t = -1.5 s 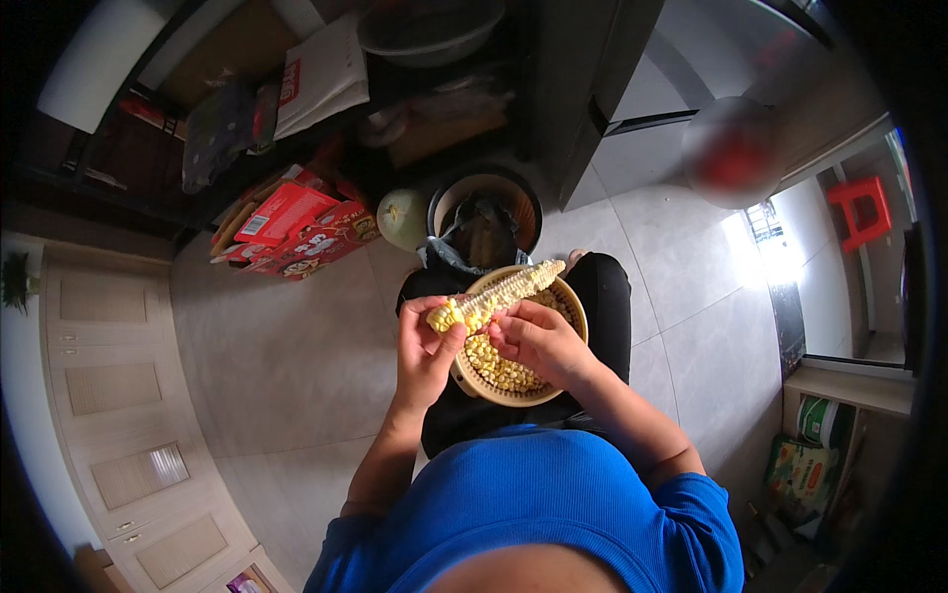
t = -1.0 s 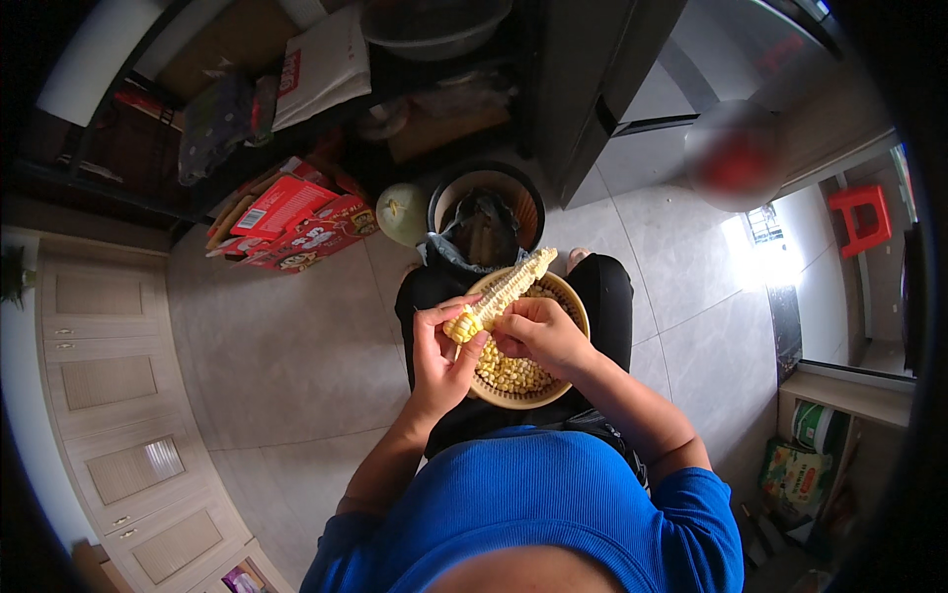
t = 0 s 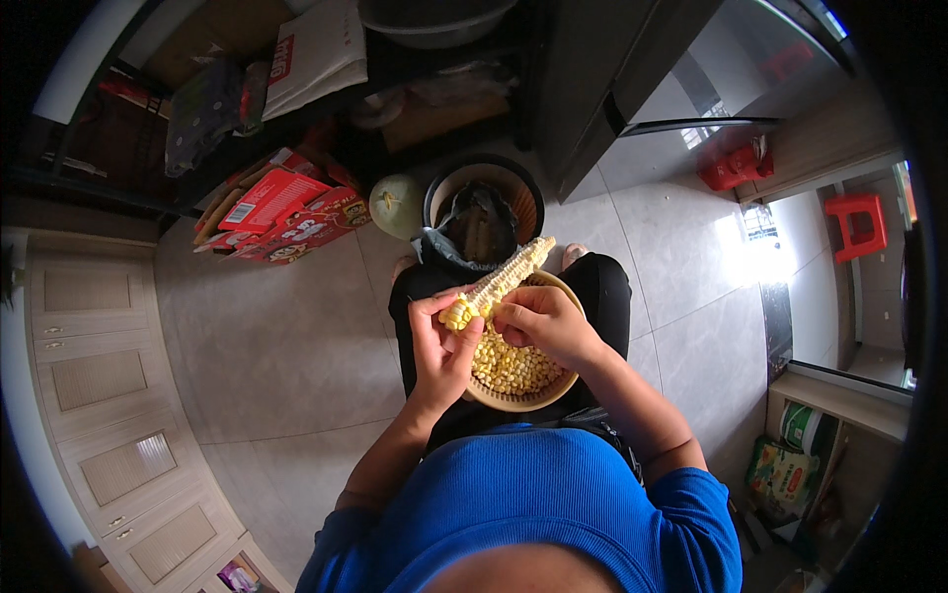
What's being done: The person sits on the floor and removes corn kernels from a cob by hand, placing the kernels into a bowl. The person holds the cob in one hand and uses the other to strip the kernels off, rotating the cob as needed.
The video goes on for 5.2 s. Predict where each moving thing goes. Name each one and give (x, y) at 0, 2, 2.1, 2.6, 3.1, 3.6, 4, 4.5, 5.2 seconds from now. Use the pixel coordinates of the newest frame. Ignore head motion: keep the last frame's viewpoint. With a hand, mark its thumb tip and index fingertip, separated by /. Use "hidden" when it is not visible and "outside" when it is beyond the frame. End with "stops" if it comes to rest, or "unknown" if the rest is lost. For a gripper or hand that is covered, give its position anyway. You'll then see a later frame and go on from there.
partly shelled corn cob: (498, 285) (489, 276) (455, 254) (517, 244) (537, 285) (535, 286) (541, 295) stops
left hand: (477, 321)/(453, 293) (420, 303)/(440, 293) (411, 297)/(425, 287) (509, 317)/(491, 295) (520, 344)/(512, 324) (505, 339)/(500, 321) (510, 342)/(502, 323) (513, 343)/(504, 326) (519, 348)/(513, 324)
right hand: (499, 307)/(496, 319) (490, 217)/(489, 211) (490, 211)/(486, 211) (526, 294)/(519, 272) (542, 323)/(533, 309) (536, 337)/(538, 311) (538, 343)/(542, 331) stops

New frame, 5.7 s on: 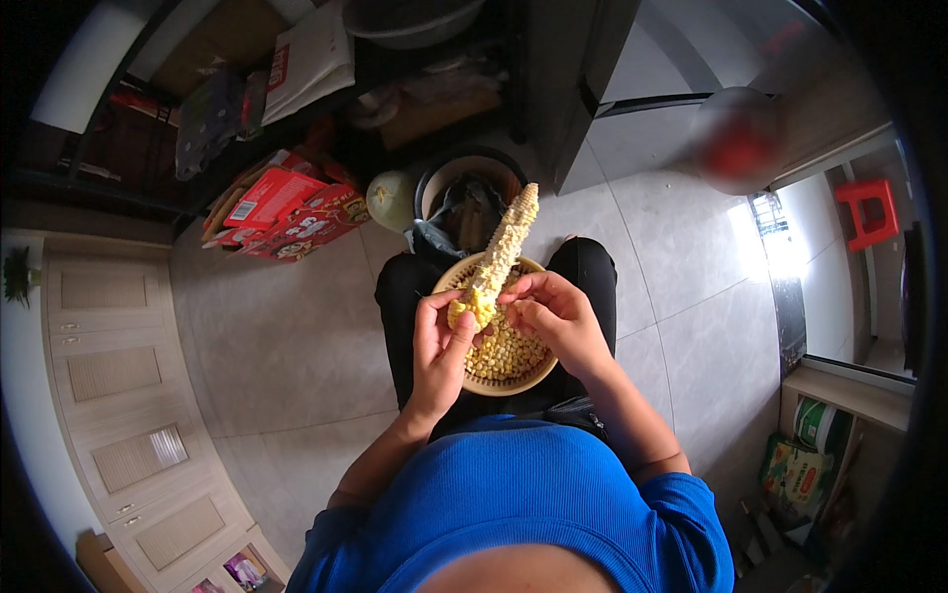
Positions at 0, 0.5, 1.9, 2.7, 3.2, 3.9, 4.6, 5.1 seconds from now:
partly shelled corn cob: (498, 258) (507, 274) (495, 253) (510, 282) (517, 291) (418, 264) (429, 236) (451, 294)
left hand: (465, 316)/(464, 295) (469, 315)/(472, 296) (466, 306)/(465, 286) (480, 320)/(476, 291) (487, 323)/(485, 296) (382, 303)/(392, 286) (396, 294)/(403, 266) (440, 294)/(447, 261)
right hand: (519, 300)/(514, 293) (506, 321)/(504, 306) (519, 295)/(509, 287) (513, 323)/(489, 294) (513, 320)/(486, 292) (506, 259)/(505, 250) (496, 326)/(486, 316) (473, 306)/(472, 280)

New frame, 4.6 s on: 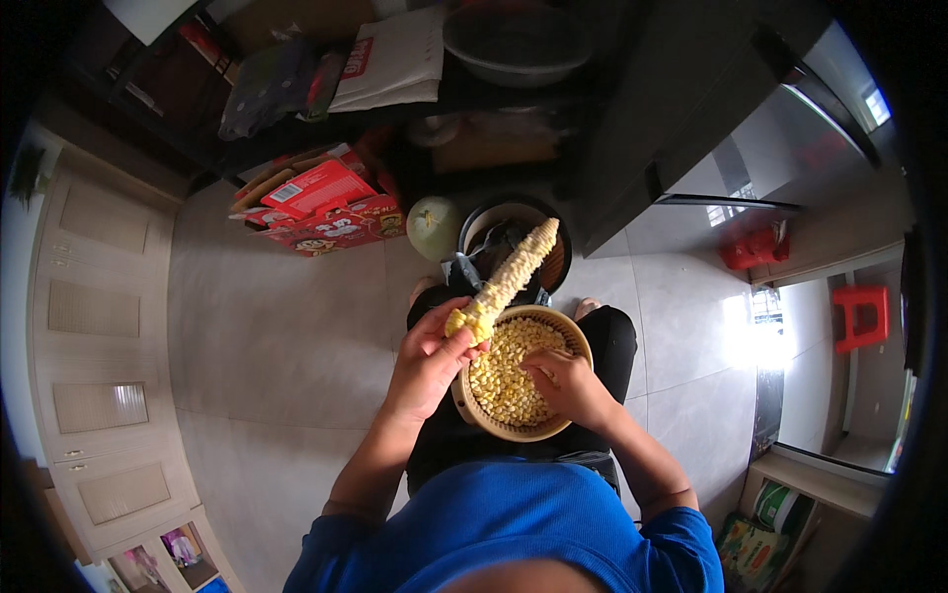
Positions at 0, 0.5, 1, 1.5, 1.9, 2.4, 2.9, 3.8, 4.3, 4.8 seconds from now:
partly shelled corn cob: (507, 282) (517, 342) (533, 377) (537, 376) (536, 378) (534, 385) (532, 386) (529, 388) (521, 386) (529, 381)
left hand: (464, 330)/(470, 303) (511, 341)/(519, 310) (499, 310)/(520, 301) (517, 317)/(533, 307) (514, 320)/(531, 310) (506, 314)/(526, 309) (507, 317)/(526, 310) (506, 307)/(527, 307) (513, 315)/(533, 312) (522, 327)/(537, 311)
right hand: (535, 377)/(528, 365) (535, 358)/(537, 333) (527, 340)/(533, 311) (535, 340)/(533, 316) (542, 335)/(533, 315) (541, 342)/(534, 318) (532, 346)/(533, 319) (538, 341)/(535, 319) (551, 325)/(539, 323) (548, 337)/(538, 325)

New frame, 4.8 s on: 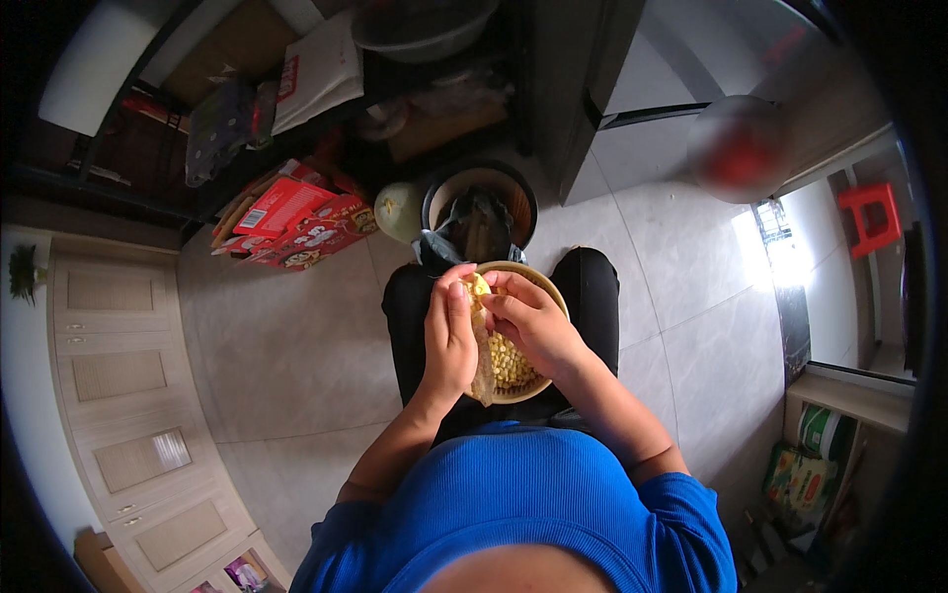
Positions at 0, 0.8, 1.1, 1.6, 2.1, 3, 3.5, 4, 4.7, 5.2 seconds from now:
right hand: (490, 292)/(481, 283) (484, 293)/(473, 287) (480, 300)/(470, 278) (485, 293)/(475, 280) (479, 297)/(475, 283) (487, 296)/(481, 284) (488, 310)/(491, 295) (489, 315)/(489, 300) (493, 294)/(493, 291) (489, 310)/(489, 295)

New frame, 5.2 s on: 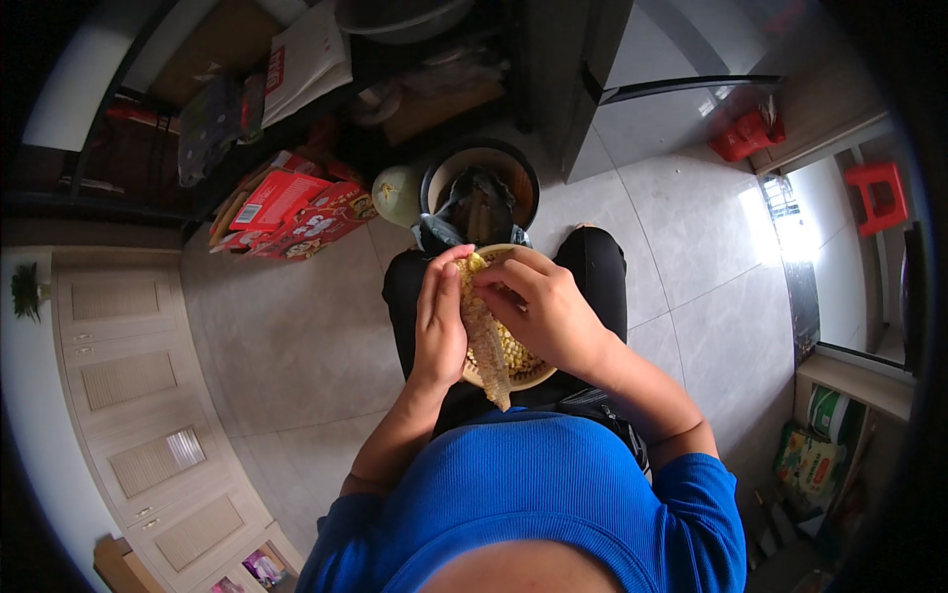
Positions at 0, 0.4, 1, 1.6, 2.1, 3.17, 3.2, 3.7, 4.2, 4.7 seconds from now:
partly shelled corn cob: (484, 332) (490, 335) (480, 319) (480, 317) (480, 317) (483, 325) (483, 325) (467, 318) (439, 284) (428, 270)
left hand: (444, 266)/(470, 249) (452, 274)/(474, 252) (430, 271)/(455, 243) (435, 276)/(452, 249) (430, 280)/(447, 253) (442, 280)/(459, 259) (443, 280)/(460, 259) (420, 291)/(429, 267) (396, 252)/(407, 231) (394, 249)/(404, 231)
right hand: (488, 299)/(487, 283) (489, 296)/(489, 284) (508, 265)/(499, 261) (475, 299)/(478, 282) (472, 302)/(477, 283) (471, 304)/(483, 284) (472, 304)/(484, 284) (479, 289)/(484, 274) (432, 266)/(435, 251) (424, 260)/(431, 246)

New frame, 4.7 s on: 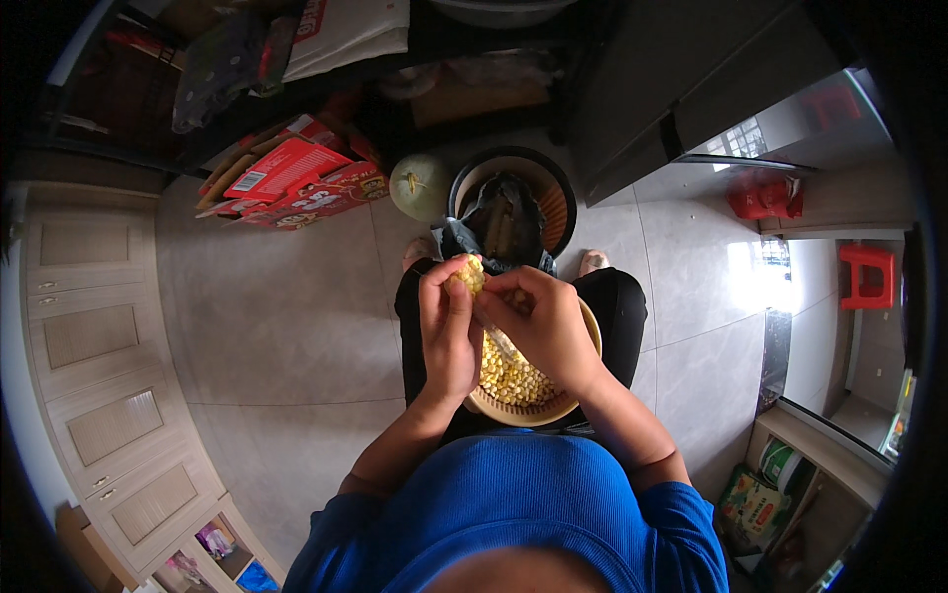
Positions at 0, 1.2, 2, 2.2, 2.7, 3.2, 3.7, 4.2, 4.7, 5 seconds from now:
partly shelled corn cob: (487, 314) (467, 312) (504, 352) (512, 378) (547, 298) (547, 309) (522, 300) (516, 302) (514, 301) (503, 294)
left hand: (452, 284)/(463, 261) (423, 251)/(444, 224) (490, 289)/(506, 262) (509, 316)/(530, 290) (526, 337)/(501, 297) (532, 348)/(529, 310) (499, 323)/(538, 305) (500, 332)/(523, 303) (497, 336)/(528, 309) (502, 331)/(515, 308)
right hand: (485, 303)/(492, 286) (519, 209)/(517, 208) (533, 292)/(521, 264) (551, 318)/(539, 298) (545, 350)/(529, 351) (552, 346)/(548, 335) (531, 392)/(534, 376) (533, 397)/(538, 385) (554, 382)/(547, 372) (539, 367)/(536, 352)

